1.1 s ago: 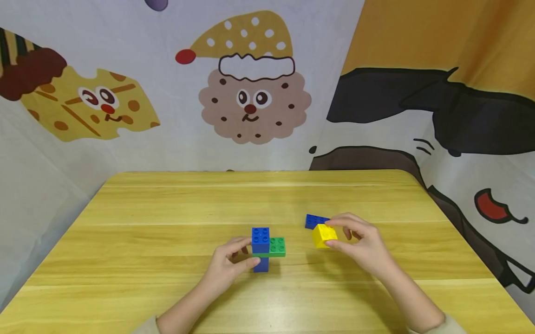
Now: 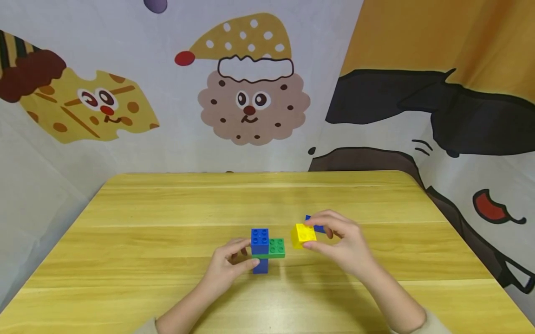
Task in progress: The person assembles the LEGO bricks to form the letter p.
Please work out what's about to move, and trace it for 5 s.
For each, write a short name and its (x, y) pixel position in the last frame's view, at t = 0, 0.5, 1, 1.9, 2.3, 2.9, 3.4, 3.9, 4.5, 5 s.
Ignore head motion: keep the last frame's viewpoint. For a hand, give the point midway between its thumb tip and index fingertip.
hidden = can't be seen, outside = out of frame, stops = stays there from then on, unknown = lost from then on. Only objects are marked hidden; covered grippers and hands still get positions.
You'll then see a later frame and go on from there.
yellow square brick: (303, 236) (294, 238) (286, 240) stops
right hand: (306, 237) (294, 239) (285, 241) (283, 242) (284, 241) (285, 240) (306, 226) (315, 218) (320, 221) (321, 225)

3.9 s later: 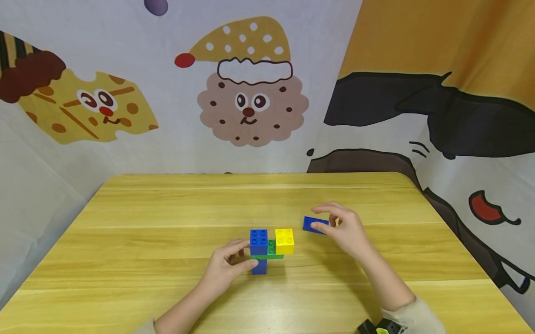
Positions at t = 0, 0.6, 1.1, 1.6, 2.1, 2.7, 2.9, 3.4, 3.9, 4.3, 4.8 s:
flat blue rectangular brick: (315, 225) (315, 225) (315, 225) (316, 225) (315, 222) (312, 217) (310, 216) (308, 216) hidden hidden (289, 221)
right hand: (313, 219) (318, 222) (319, 226) (320, 226) (320, 223) (318, 219) (317, 217) (315, 216) (314, 216) (307, 221) (289, 227)

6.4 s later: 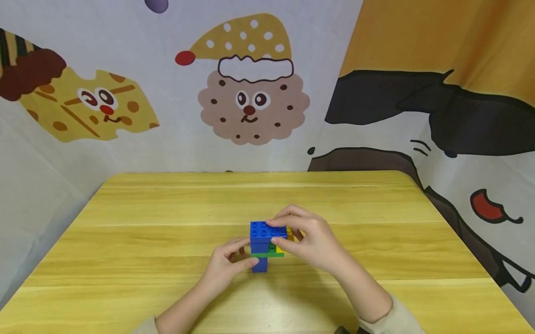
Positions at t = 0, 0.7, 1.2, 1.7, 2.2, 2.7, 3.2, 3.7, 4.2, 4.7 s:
yellow square brick: (283, 247) (283, 247) (283, 247) (283, 247) (283, 247) (283, 247) (286, 241) (288, 243) (292, 241) (295, 236)
flat blue rectangular brick: (268, 231) (269, 233) (269, 233) (270, 233) (270, 233) (269, 232) (269, 231) (270, 230) (274, 225) (280, 218)
right hand: (270, 234) (271, 235) (270, 237) (270, 238) (271, 237) (281, 236) (288, 237) (289, 237) (294, 231) (298, 222)

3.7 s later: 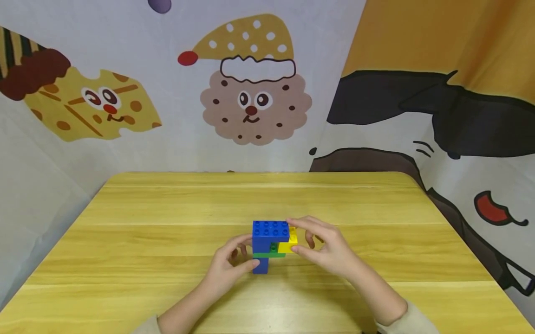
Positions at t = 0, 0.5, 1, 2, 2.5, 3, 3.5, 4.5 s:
flat blue rectangular brick: (271, 230) (275, 224) (281, 218) (278, 217) (278, 219) (277, 220) (276, 225) (275, 229)
left hand: (259, 251) (261, 249) (267, 245) (267, 242) (267, 243) (267, 243) (268, 248) (266, 250)
right hand: (290, 237) (295, 231) (299, 223) (294, 230) (292, 233) (290, 236) (289, 240) (292, 241)

